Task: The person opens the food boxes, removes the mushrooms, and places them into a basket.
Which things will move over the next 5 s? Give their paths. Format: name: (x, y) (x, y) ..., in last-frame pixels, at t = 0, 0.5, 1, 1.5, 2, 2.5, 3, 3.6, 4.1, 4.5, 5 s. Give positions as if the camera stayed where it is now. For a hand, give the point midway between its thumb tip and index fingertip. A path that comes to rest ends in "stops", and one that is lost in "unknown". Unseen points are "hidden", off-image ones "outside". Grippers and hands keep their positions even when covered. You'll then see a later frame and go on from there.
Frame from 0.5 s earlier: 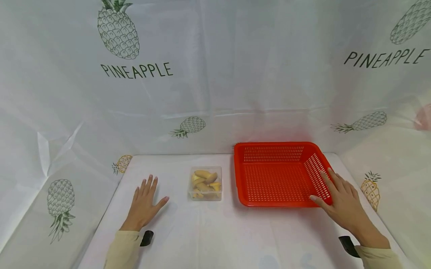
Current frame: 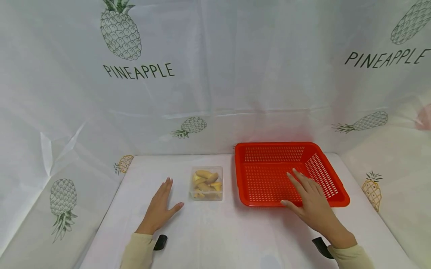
left hand: (176, 194) (186, 192) (193, 190) (196, 190) stops
right hand: (287, 191) (252, 199) (223, 205) (208, 199) (204, 193) stops

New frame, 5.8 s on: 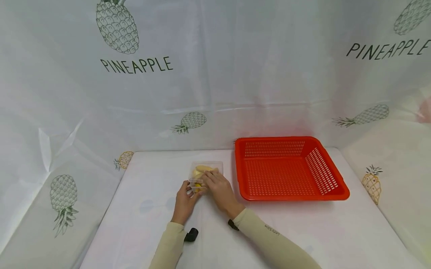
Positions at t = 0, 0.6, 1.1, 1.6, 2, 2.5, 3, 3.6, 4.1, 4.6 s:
left hand: (198, 189) (191, 182) stops
right hand: (202, 183) (202, 182) (203, 181) (206, 171) (207, 161) (211, 154) (216, 159) (210, 172) (197, 179) (197, 177)

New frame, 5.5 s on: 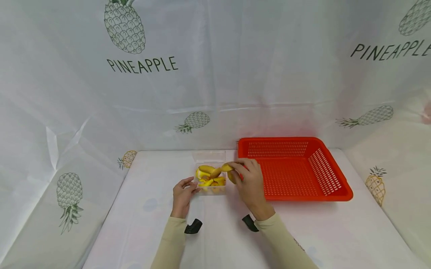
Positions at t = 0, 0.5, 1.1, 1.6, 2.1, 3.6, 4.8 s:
small brown mushroom: (230, 173) (260, 171) (254, 181) stops
large brown mushroom: (210, 170) (210, 170) (210, 170) (210, 170) (210, 170) (208, 169) (258, 168)
right hand: (230, 170) (262, 167) (254, 177) (226, 187) (214, 184) (212, 181) (262, 181)

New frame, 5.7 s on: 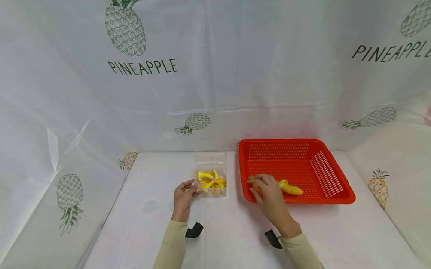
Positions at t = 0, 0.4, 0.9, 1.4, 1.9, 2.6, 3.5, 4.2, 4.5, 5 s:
yellow mushroom with ring-shaped cap: (220, 182) (220, 182) (220, 182) (217, 180) (216, 179) (215, 178) (250, 180) (266, 182) (271, 181) (276, 170)
right hand: (250, 189) (226, 193) (216, 185) (216, 183) (215, 185) (213, 178) (249, 178) (267, 179) (273, 179) (263, 183)

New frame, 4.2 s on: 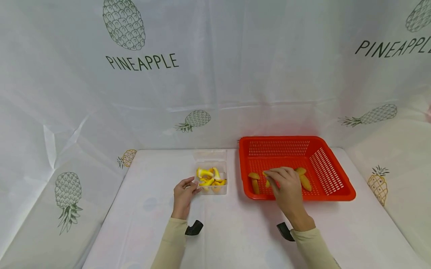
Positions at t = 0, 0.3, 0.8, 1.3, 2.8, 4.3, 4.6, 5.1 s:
yellow mushroom with ring-shaped cap: (267, 179) (273, 178) (279, 168) stops
yellow and white trumpet mushroom: (204, 173) (204, 173) (204, 173) (204, 173) (204, 173) (210, 172) (222, 173) (242, 174)
right hand: (268, 177) (274, 176) (264, 180) (229, 182) (208, 176) (216, 175) (228, 176) (249, 178)

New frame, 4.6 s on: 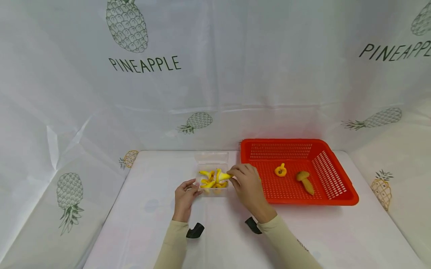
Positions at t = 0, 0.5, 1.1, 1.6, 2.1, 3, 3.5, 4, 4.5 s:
yellow and white trumpet mushroom: (223, 176) (244, 177) (272, 180) (280, 182) (263, 194) stops
right hand: (229, 179) (251, 181) (281, 184) (289, 187) (284, 188) (232, 183) (223, 178) (220, 177) (218, 178)

